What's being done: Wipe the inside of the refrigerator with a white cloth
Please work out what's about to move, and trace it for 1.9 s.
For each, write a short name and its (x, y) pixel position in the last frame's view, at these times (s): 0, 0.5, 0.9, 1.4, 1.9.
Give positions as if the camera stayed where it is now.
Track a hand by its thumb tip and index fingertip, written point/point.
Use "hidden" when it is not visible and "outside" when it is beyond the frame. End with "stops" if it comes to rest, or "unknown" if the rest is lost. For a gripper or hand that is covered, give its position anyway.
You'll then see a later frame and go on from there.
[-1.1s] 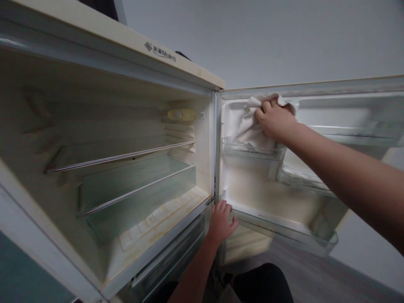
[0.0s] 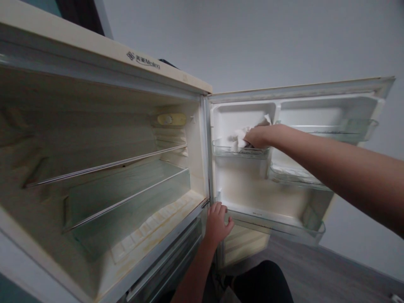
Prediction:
white cloth: (247, 136) (233, 121) (257, 116) (274, 121) (321, 118)
right hand: (254, 147)/(250, 147) (237, 130)/(231, 124) (261, 116)/(255, 115) (272, 137)/(286, 128) (315, 121)/(323, 130)

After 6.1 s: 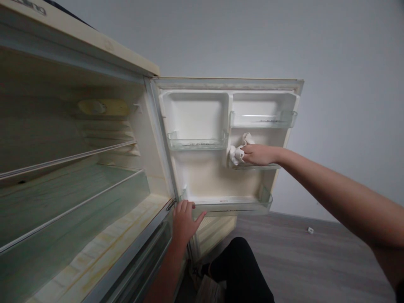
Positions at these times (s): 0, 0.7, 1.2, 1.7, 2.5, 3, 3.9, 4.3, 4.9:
white cloth: (240, 151) (225, 154) (269, 161) (244, 182) (259, 184) (187, 170) (192, 188) (195, 199) (206, 197)
right hand: (242, 157)/(242, 162) (223, 175)/(218, 163) (274, 167)/(270, 165) (247, 172)/(241, 176) (264, 171)/(258, 170) (184, 176)/(186, 167) (197, 194)/(189, 189) (197, 204)/(193, 207) (214, 207)/(209, 209)

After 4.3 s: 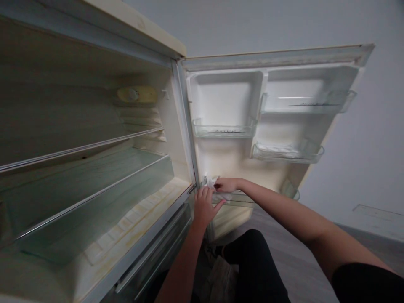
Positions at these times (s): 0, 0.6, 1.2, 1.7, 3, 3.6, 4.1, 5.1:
white cloth: (215, 186) (225, 185) (257, 186) hidden (208, 159) (213, 174) (198, 187) (206, 190)
left hand: (223, 199)/(215, 192) (223, 200)/(214, 193) (222, 200)/(214, 194) (222, 199)/(213, 193) (222, 200)/(213, 194) (218, 209)/(209, 192) (189, 249)/(190, 244) (200, 196)/(205, 184)
right hand: (216, 191)/(212, 193) (232, 196)/(227, 197) (263, 192)/(261, 193) unknown

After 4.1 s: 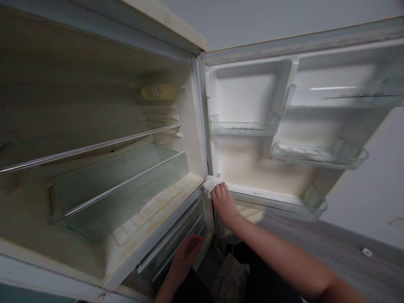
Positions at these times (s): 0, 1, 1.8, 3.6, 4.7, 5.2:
white cloth: (211, 184) (220, 188) (337, 208) (258, 211) (228, 160) (279, 171)
left hand: (201, 244)/(202, 240) (214, 194)/(219, 183) (235, 204)/(229, 192) (235, 202)/(228, 192) stops
right hand: (213, 198)/(211, 190) (218, 196)/(217, 191) (336, 218)/(339, 218) (260, 199)/(253, 195) (229, 163)/(230, 158) (291, 172)/(287, 166)

